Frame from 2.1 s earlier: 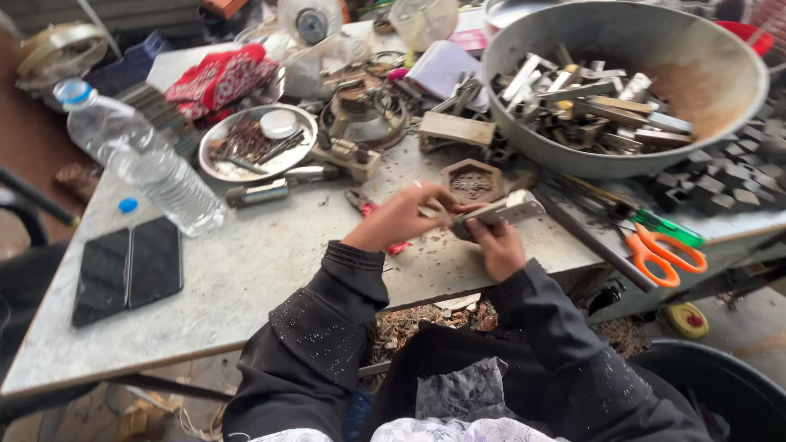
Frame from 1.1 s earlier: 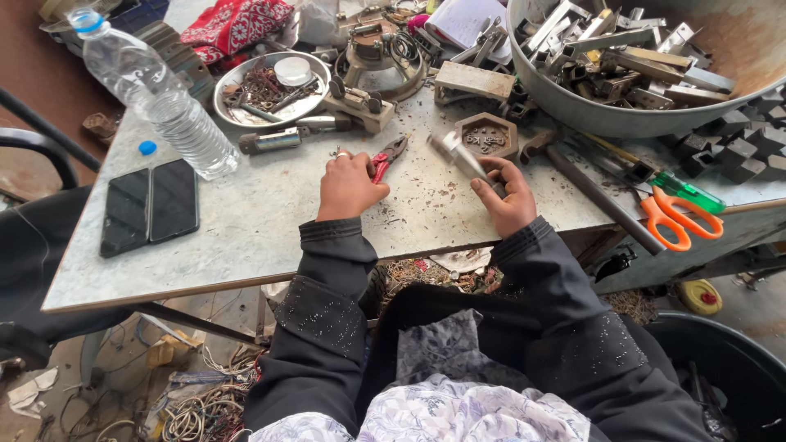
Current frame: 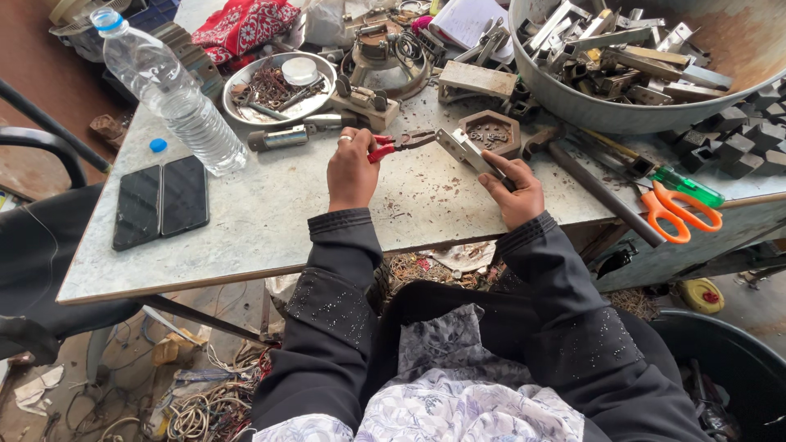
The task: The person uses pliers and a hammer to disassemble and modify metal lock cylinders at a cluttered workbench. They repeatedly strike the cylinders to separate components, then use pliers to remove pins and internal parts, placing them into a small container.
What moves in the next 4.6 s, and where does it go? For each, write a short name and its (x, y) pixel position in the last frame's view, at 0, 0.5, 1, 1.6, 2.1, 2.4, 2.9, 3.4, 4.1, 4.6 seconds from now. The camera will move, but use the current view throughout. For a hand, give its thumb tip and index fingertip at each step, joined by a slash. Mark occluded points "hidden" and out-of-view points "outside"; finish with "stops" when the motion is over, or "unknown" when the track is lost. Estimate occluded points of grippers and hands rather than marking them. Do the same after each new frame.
red-handled pliers: (395, 145) (394, 147) (402, 163) (405, 162) (394, 152) (392, 156) (386, 185) stops
metal lock cylinder with knurled knob: (474, 158) (474, 166) (468, 176) (482, 157) (456, 129) (452, 133) (449, 159) stops
claw hammer: (594, 184) (594, 184) (594, 184) (594, 184) (594, 184) (594, 184) (594, 184) (564, 179) (514, 191) (520, 184)
hexagonal iron weight: (491, 136) (491, 136) (491, 136) (491, 136) (487, 144) (485, 147) (487, 178) stops
left hand: (380, 151)/(371, 149) (372, 149)/(368, 147) (379, 164)/(377, 153) (393, 170)/(385, 154) (383, 162)/(368, 158) (381, 166)/(366, 162) (375, 195)/(360, 190) (376, 193)/(361, 188) stops
right hand: (480, 178)/(484, 153) (474, 186)/(476, 160) (471, 192)/(467, 168) (492, 171)/(514, 141) (479, 180)/(489, 148) (477, 180)/(486, 154) (565, 206)/(583, 168) (582, 212)/(588, 176) (530, 239)/(536, 190) (546, 237)/(544, 214)

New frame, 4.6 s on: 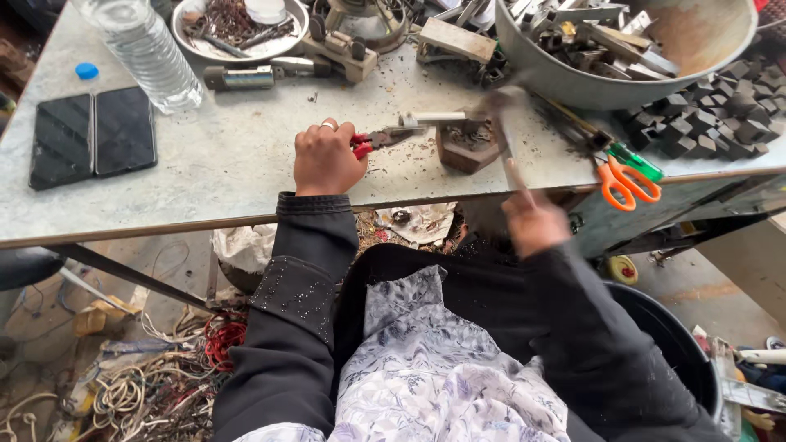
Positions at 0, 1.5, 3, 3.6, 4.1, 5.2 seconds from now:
red-handled pliers: (373, 140) (373, 145) (386, 151) (379, 151) stops
metal lock cylinder with knurled knob: (442, 119) (440, 123) (450, 135) stops
claw hammer: (508, 150) (526, 184) (555, 200) (569, 201) (656, 174) (589, 163)
left hand: (363, 148)/(350, 143) (377, 154)/(347, 148) (373, 163)/(363, 153) (394, 163)/(360, 157) (386, 162)/(359, 155) (360, 153)/(360, 152)
right hand: (522, 206)/(523, 183) (509, 237)/(525, 195) (507, 242)/(526, 204) (516, 244)/(532, 204) (543, 226)/(571, 187) (516, 206)/(538, 161)

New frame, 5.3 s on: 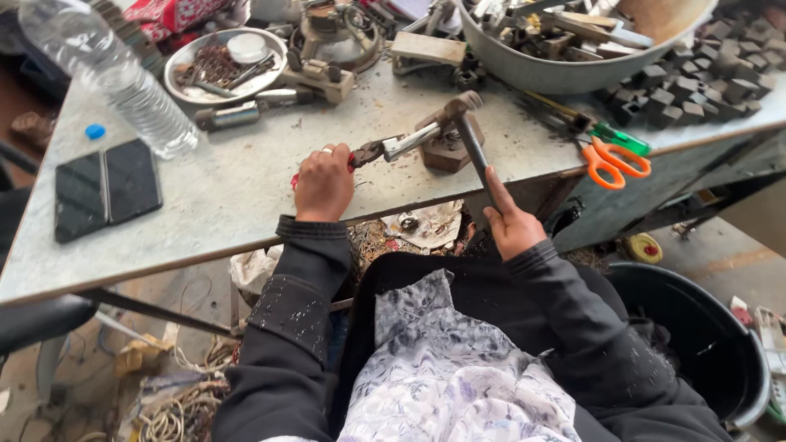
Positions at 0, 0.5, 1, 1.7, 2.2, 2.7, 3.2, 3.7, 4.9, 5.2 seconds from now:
red-handled pliers: (357, 157) (358, 162) (355, 156) (358, 160) (361, 157) (365, 167) (365, 165) (362, 162) (393, 235) (389, 292)
metal lock cylinder with knurled knob: (418, 138) (419, 142) (416, 136) (419, 142) (419, 139) (435, 156) (433, 146) (430, 143) (473, 226) (463, 263)
claw hammer: (474, 150) (650, 140) (749, 136) (577, 97) (481, 149) (579, 101) (508, 154) (522, 169) (536, 171) (536, 171)
left hand: (341, 163)/(341, 164) (342, 166)/(341, 167) (339, 162)/(338, 163) (342, 162)/(342, 164) (344, 161)/(344, 164) (349, 164)/(350, 162) (348, 167)/(350, 166) (342, 169)/(345, 168) (381, 245)/(382, 237) (400, 300)/(389, 291)
right hand: (485, 208)/(489, 163) (528, 184)/(533, 144) (686, 168)/(665, 165) (540, 198)/(618, 132) (485, 209)/(493, 168) (567, 198)/(604, 152) (514, 216)/(528, 175) (519, 215)/(536, 181) (505, 286)/(550, 213) (491, 273)/(496, 232)

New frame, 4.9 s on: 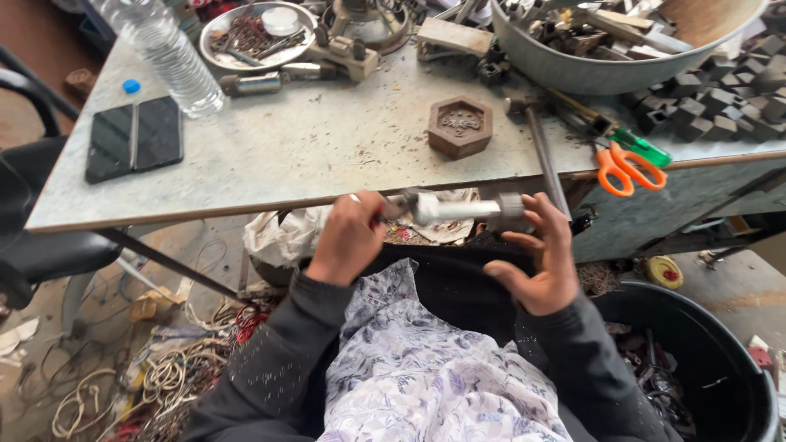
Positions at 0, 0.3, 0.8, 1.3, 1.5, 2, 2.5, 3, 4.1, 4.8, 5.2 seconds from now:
red-handled pliers: (388, 210) (377, 264) (429, 309) (434, 313) (435, 312) (436, 316) (433, 317) (430, 312) (363, 133) (358, 131) (359, 123)
metal lock cylinder with knurled knob: (468, 210) (451, 242) (477, 238) (477, 236) (478, 235) (480, 236) (478, 238) (466, 241) (426, 118) (428, 123) (421, 115)
claw hammer: (544, 157) (544, 157) (544, 157) (544, 157) (544, 157) (544, 157) (544, 157) (544, 157) (535, 148) (590, 93) (502, 131)
left hand: (376, 219)/(377, 210) (387, 273)/(377, 263) (439, 332)/(439, 312) (438, 335)/(438, 310) (436, 335)/(438, 309) (430, 338)/(437, 312) (433, 338)/(444, 319) (439, 345)/(444, 326) (341, 132)/(342, 129) (338, 127)/(341, 126) (336, 125)/(338, 123)
right hand: (489, 269)/(540, 200) (477, 254)/(484, 213) (505, 221)/(503, 191) (498, 209)/(494, 186) (499, 207)/(493, 185) (501, 211)/(493, 184) (501, 207)/(489, 190) (494, 211)/(483, 200) (536, 193)/(550, 164) (596, 175)/(599, 143) (511, 182)/(516, 157)

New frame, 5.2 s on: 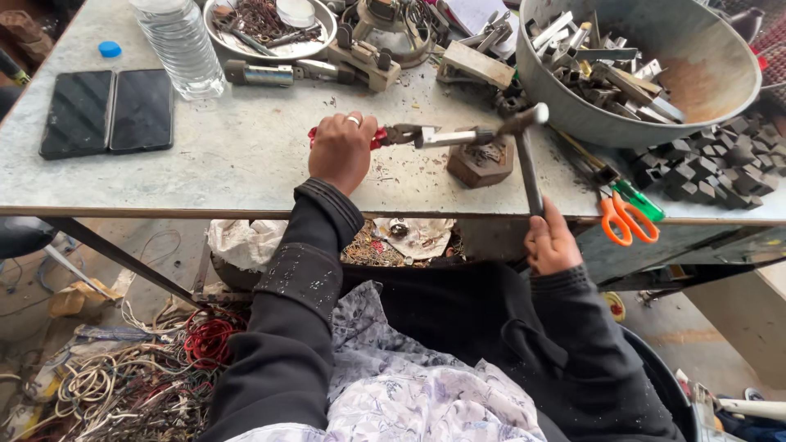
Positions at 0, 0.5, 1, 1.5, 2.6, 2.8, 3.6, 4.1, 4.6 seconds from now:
claw hammer: (528, 166) (536, 173) (640, 133) (731, 200) (709, 204) (506, 158) (441, 220) (425, 216) (488, 164)
left hand: (364, 134)/(366, 132) (363, 140)/(365, 137) (365, 141)/(365, 142) (364, 141)/(365, 141) (367, 136)/(369, 132) (366, 136)/(367, 134) (369, 139)/(370, 137) (367, 141)/(369, 142) (376, 144)/(367, 140)
right hand: (533, 217)/(538, 193) (541, 228)/(535, 204) (569, 207)/(583, 189) (668, 211)/(671, 196) (620, 209)/(643, 185) (519, 221)/(533, 183) (491, 272)/(475, 238) (483, 274)/(468, 237) (500, 242)/(510, 204)

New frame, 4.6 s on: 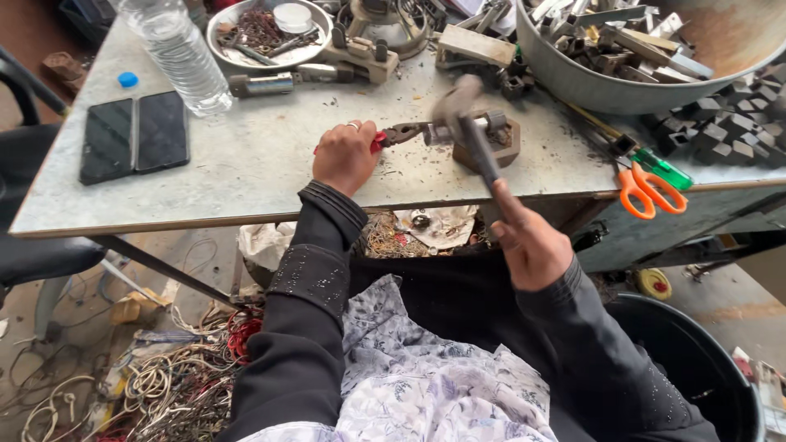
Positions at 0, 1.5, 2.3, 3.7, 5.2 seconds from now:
red-handled pliers: (388, 136) (387, 135) (392, 144) (401, 165) (403, 153)
metal lock cylinder with knurled knob: (462, 128) (459, 123) (466, 134) (479, 150) (475, 137)
claw hammer: (479, 150) (531, 135) (592, 131) (577, 162) (586, 195)
left hand: (376, 142)/(367, 138) (366, 136)/(367, 137) (374, 143)/(371, 144) (411, 174)/(380, 180) (399, 163)/(386, 157)
right hand: (502, 228)/(506, 188) (543, 198)/(552, 160) (591, 215)/(611, 169) (584, 212)/(597, 178) (499, 147)/(494, 112)

